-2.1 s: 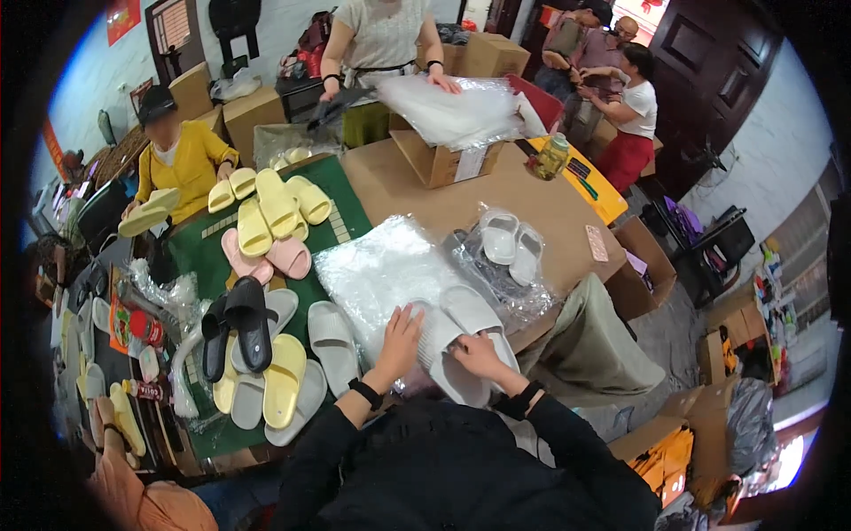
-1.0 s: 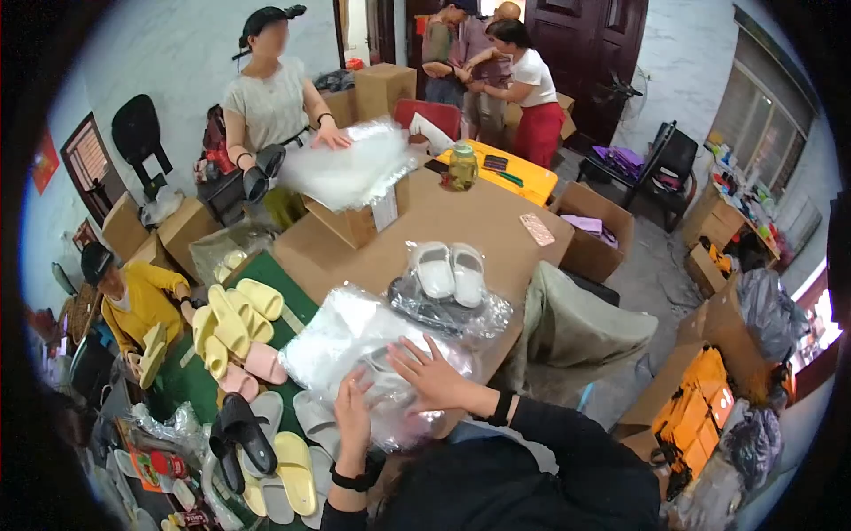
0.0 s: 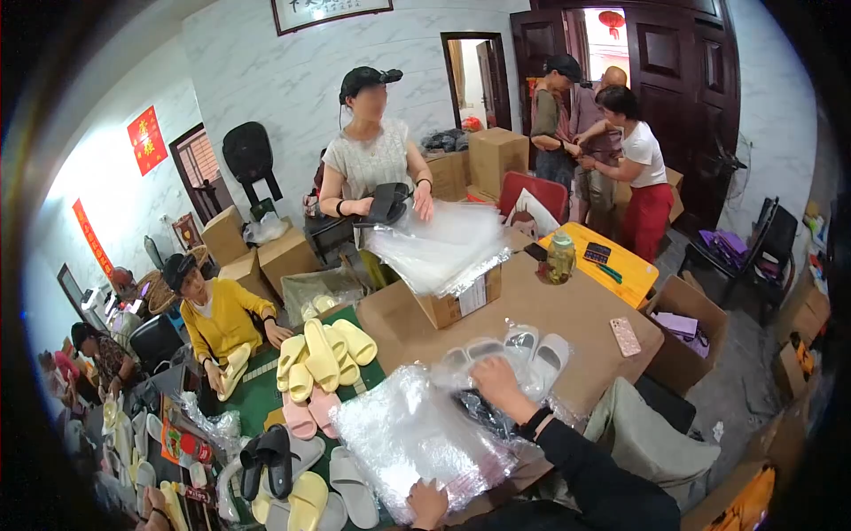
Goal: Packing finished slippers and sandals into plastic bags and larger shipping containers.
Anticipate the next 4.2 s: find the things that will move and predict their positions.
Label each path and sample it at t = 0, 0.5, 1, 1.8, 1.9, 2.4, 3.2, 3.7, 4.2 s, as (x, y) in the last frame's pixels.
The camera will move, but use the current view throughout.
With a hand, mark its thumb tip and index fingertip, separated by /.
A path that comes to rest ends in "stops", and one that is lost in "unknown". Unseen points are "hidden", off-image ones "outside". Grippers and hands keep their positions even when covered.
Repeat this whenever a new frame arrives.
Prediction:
pair of black slippers: (267, 462) (267, 462) (267, 462) (267, 462) (267, 462) (274, 461) (407, 448) (425, 441) (447, 485)
right hand: (476, 376)/(474, 374) (467, 411)/(460, 392) (421, 492)/(416, 487) (433, 498)/(424, 477) (429, 499)/(421, 477) (434, 502)/(426, 480) (449, 519)/(453, 513) (415, 457)/(420, 442) (463, 486)/(462, 480)

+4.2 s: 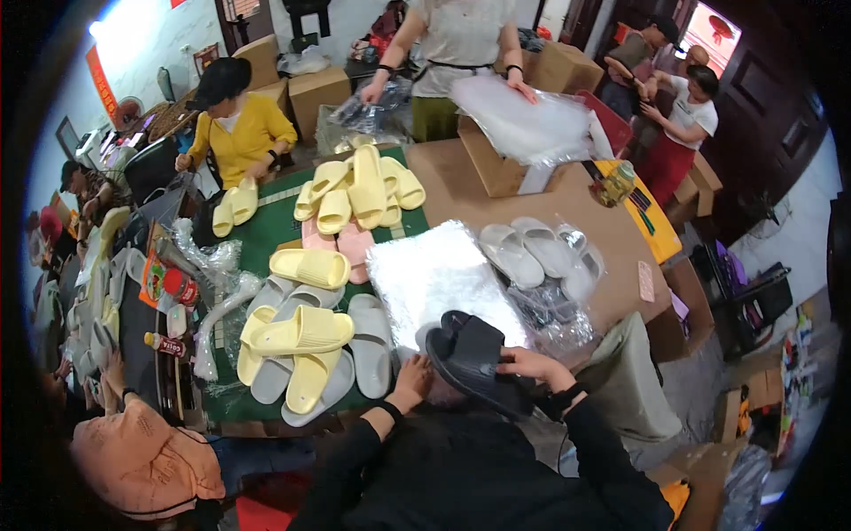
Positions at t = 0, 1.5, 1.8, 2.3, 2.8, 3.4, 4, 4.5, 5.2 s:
pair of black slippers: (476, 361) (454, 309) (446, 319) (463, 328) (472, 199) (526, 230) stops
left hand: (431, 377)/(431, 366) (466, 364)/(469, 354) (438, 322)/(439, 313) (465, 311)/(468, 305) (478, 370)/(479, 346) (468, 370)/(468, 351) (469, 361)/(466, 346) (437, 354)/(404, 341) (434, 344)/(436, 352)
right hand: (497, 365)/(491, 359) (446, 327)/(448, 311) (468, 363)/(485, 321) (489, 356)/(481, 343) (544, 201)/(542, 194) (508, 214)/(508, 199) (463, 331)/(457, 318) (463, 346)/(455, 333) (467, 359)/(459, 337)

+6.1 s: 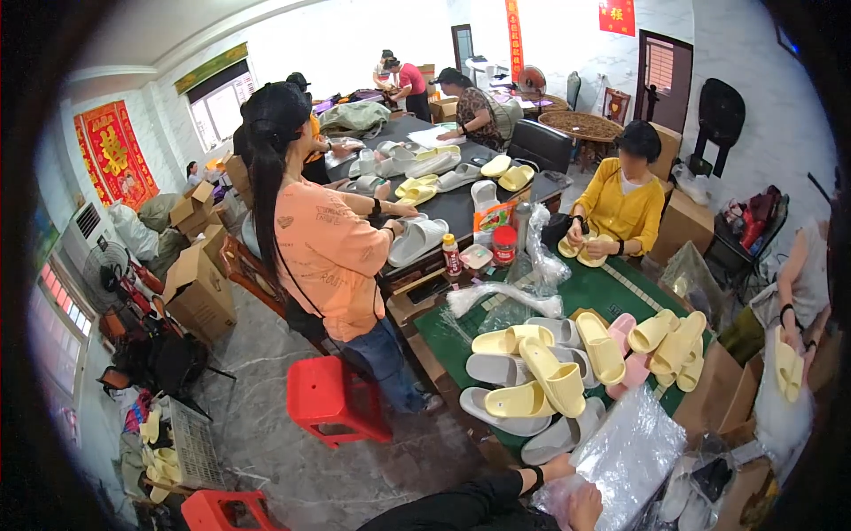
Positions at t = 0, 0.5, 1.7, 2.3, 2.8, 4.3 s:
pair of yellow slippers: (564, 369) (564, 369) (564, 369) (561, 376) (601, 371) (619, 456)
left hand: (574, 469)/(579, 465) (570, 474)/(566, 459) (545, 425)/(546, 423) (550, 381)/(554, 363) (606, 372)/(617, 347) (623, 435)/(621, 441)
right hand: (574, 496)/(587, 486) (565, 497)/(589, 482) (557, 498)/(578, 481) (561, 488)/(580, 474) (552, 494)/(576, 483) outside

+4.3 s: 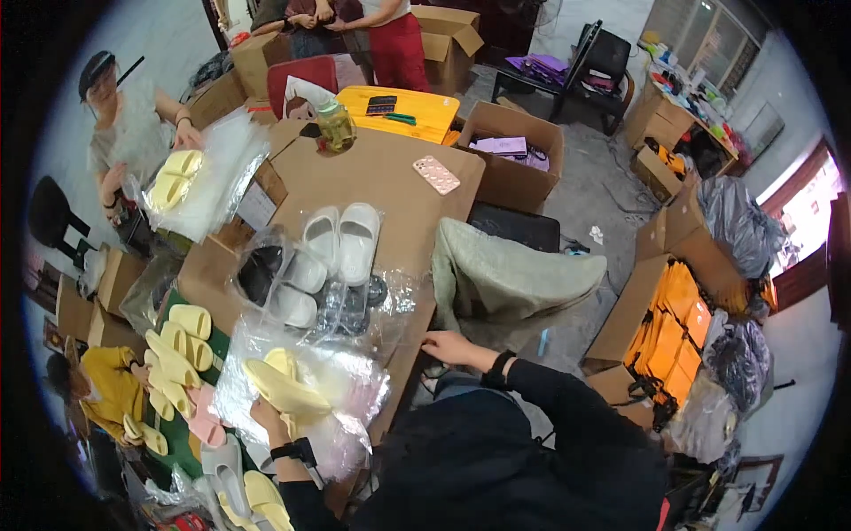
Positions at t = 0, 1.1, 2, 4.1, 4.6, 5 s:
pair of light grey slippers: (298, 287) (298, 287) (298, 287) (298, 287) (316, 289) (314, 281)
pair of yellow slippers: (283, 388) (297, 372) stops
green woven sack: (505, 276) (496, 267) (514, 274) (438, 334) (436, 324) (455, 318)
left hand: (263, 394)/(270, 392) (300, 392)/(288, 385) (416, 376)/(413, 368) (400, 396)/(405, 391) (400, 387)/(402, 382) (406, 388)/(407, 387)
right hand: (424, 348)/(422, 340) (448, 307)/(450, 308) (463, 317)/(477, 305) (311, 250)/(320, 245) (338, 257)/(343, 240) (344, 281)/(347, 282)

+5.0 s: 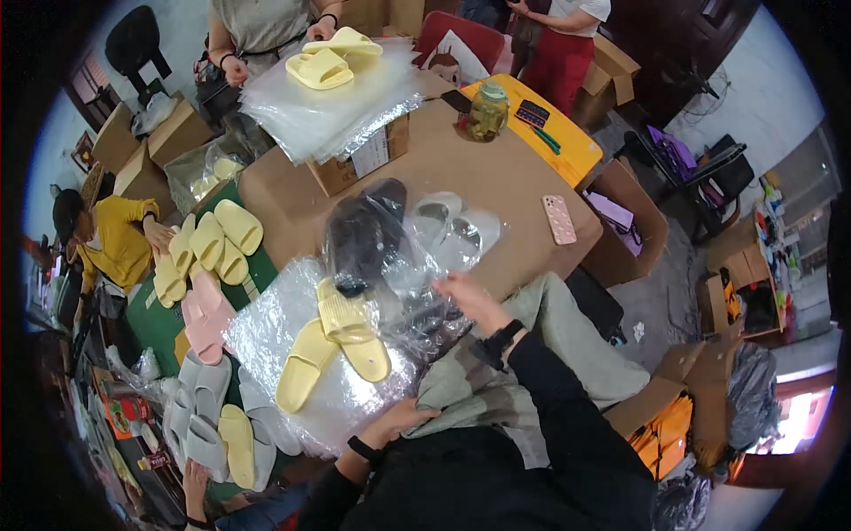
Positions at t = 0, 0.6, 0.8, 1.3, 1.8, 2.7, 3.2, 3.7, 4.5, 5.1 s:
pair of light grey slippers: (403, 263) (513, 416) (514, 473) (494, 444) hidden hidden hidden hidden hidden hidden
pair of black slippers: (364, 235) (502, 406) (521, 453) (493, 430) hidden hidden hidden hidden hidden hidden
bagged pair of pale grey slippers: (455, 232) (572, 367) (565, 452) (550, 418) (545, 414) (470, 402) hidden hidden hidden hidden
bagged pair of black slippers: (425, 323) (425, 323) (425, 323) (425, 323) (425, 323) (425, 323) (421, 285) (579, 377) (503, 403) (479, 409)
green woven sack: (519, 372) (466, 425) (535, 380) (546, 385) (551, 393) (536, 385) (561, 366) (545, 399) (543, 395) (534, 379)
left hand: (441, 412)/(438, 406) (429, 402)/(444, 400) (430, 400)/(453, 402) (429, 407)/(452, 410) (456, 459)/(467, 433) (446, 441)/(450, 426) (437, 438)/(437, 432) (434, 429)/(435, 423) (437, 428)/(441, 415) (430, 412)/(435, 400)
right hand: (436, 282)/(437, 283) (618, 412)/(622, 387) (577, 467)/(577, 460) (512, 424)/(508, 419) (489, 381)/(489, 387) (486, 379)/(486, 378) (438, 310)/(437, 317) (561, 371)/(564, 359) (465, 388)/(471, 381) (483, 449)/(478, 443)

